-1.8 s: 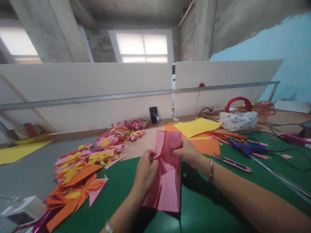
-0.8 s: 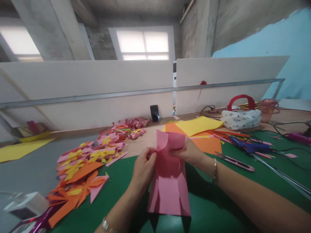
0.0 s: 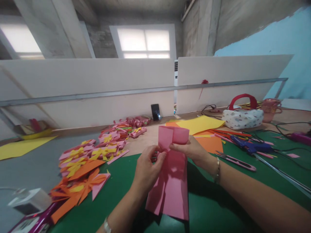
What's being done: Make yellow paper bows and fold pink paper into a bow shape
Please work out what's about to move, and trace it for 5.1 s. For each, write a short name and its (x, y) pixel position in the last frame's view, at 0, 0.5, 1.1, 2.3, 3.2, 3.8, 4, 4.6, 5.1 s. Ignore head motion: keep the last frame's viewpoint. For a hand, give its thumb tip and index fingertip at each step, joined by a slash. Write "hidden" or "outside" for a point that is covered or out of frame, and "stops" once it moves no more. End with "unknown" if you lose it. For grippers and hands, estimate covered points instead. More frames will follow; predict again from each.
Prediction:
large folded pink paper sheet: (172, 175) (174, 175) (174, 177) (179, 183) (181, 178) (181, 179) (178, 177) (180, 180) (185, 181)
left hand: (166, 152)/(164, 154) (168, 154)/(159, 144) (171, 161)/(157, 143) (164, 150)/(168, 156) (168, 157)/(166, 164) (167, 156)/(167, 163) (166, 155)/(164, 163) (169, 156)/(168, 162) (173, 167)/(176, 153)
right hand: (170, 147)/(167, 140) (173, 144)/(173, 140) (171, 146)/(170, 140) (172, 154)/(166, 146) (172, 155)/(170, 150) (173, 157)/(169, 153) (171, 154)/(168, 142) (166, 153)/(167, 159) (171, 152)/(167, 158)

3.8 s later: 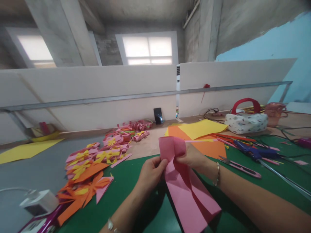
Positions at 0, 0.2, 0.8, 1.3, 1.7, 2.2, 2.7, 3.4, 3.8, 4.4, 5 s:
large folded pink paper sheet: (184, 184) (181, 183) (182, 185) (187, 186) (187, 187) (179, 191) (180, 186) (182, 190) (188, 187) (192, 188) (196, 193)
left hand: (170, 160)/(170, 167) (168, 159)/(167, 167) (171, 161)/(170, 166) (176, 172)/(178, 158) (180, 173)/(181, 163) (177, 172)/(173, 170) (172, 160)/(172, 163) (176, 165)/(176, 157) (180, 179)/(177, 157) (176, 181)/(179, 166) (180, 185)/(185, 174)
right hand: (176, 162)/(172, 157) (173, 159)/(170, 146) (169, 158)/(170, 163) (173, 157)/(169, 163) (177, 158)/(171, 158) (165, 158)/(158, 151) (169, 162)/(161, 145) (174, 162)/(167, 141) (177, 160)/(168, 141) (174, 159)/(164, 143) (173, 165)/(164, 144)

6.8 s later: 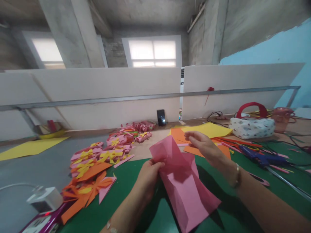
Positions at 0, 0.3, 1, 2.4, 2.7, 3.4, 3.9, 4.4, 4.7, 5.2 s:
large folded pink paper sheet: (182, 182) (178, 184) (170, 192) (168, 192) (172, 193) (173, 192) (172, 187) (175, 192) (174, 191) (179, 199)
left hand: (167, 165)/(168, 157) (165, 166)/(168, 159) (170, 169)/(164, 157) (173, 170)/(163, 154) (173, 174)/(160, 152) (175, 169)/(166, 159) unknown
right hand: (187, 138)/(184, 135) (182, 167)/(171, 159) (177, 172)/(177, 174) (185, 178)/(184, 180) (186, 178)/(184, 179) (179, 179)/(176, 172) (184, 171)/(182, 172) (185, 171)/(181, 172) (187, 171)/(181, 172) (181, 175)/(175, 170)

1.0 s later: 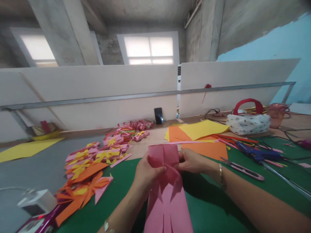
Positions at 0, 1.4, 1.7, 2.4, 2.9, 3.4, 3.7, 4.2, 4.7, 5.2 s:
large folded pink paper sheet: (167, 190) (164, 190) (169, 191) (170, 190) (169, 185) (171, 190) (171, 189) (175, 197) stops
left hand: (167, 167)/(161, 155) (170, 168)/(160, 152) (170, 172)/(157, 151) (172, 167)/(163, 158) unknown
right hand: (174, 170)/(174, 172) (182, 176)/(181, 177) (183, 175)/(181, 177) (176, 176)/(172, 170) (181, 168)/(179, 170) (182, 169)/(178, 170) (184, 168)/(178, 170) (177, 173)/(172, 168) (178, 169)/(168, 163) (179, 168)/(166, 158)

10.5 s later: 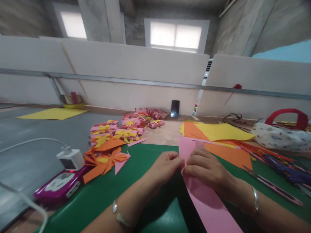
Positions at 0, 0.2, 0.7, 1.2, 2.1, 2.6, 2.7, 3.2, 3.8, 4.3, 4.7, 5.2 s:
large folded pink paper sheet: (202, 191) (203, 190) (205, 189) (210, 188) (211, 190) (212, 196) (212, 197) (217, 201) (218, 204) (218, 205) (213, 202) (215, 205)
left hand: (185, 164)/(180, 168) (188, 161)/(180, 167) (189, 160)/(184, 156) (189, 169)/(190, 167) (186, 165)/(186, 158) (184, 168)/(187, 150) (185, 169)/(187, 151) (189, 170)/(192, 175) (186, 168)/(189, 175) (189, 170)/(190, 180) (192, 173)/(190, 184) (189, 173)/(194, 182)
right hand: (190, 171)/(186, 175) (191, 171)/(188, 174) (194, 167)/(193, 170) (194, 161)/(192, 164) (195, 159)/(187, 157) (200, 157)/(185, 146) (201, 157)/(185, 147) (200, 158)/(185, 154) (193, 160)/(181, 155) (194, 160)/(193, 166) (194, 164)/(201, 174) (193, 163)/(192, 171)

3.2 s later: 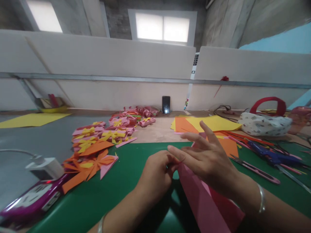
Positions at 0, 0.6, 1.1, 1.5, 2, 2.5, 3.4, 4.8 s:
large folded pink paper sheet: (201, 193) (202, 195) (204, 196) (199, 194) (201, 196) (201, 198) (174, 197) (182, 193)
left hand: (177, 165)/(180, 170) (174, 164)/(176, 171) (177, 166)/(177, 175) (179, 168)/(177, 179) (177, 168)/(182, 176) (187, 169)/(185, 160) (171, 171)/(177, 162) (171, 164)/(175, 163)
right hand: (184, 153)/(169, 150) (178, 156)/(166, 151) (180, 155)/(181, 161) (180, 159)/(188, 168) (179, 158)/(179, 166) (174, 161)/(159, 158) (176, 172)/(170, 137) (183, 165)/(179, 162)

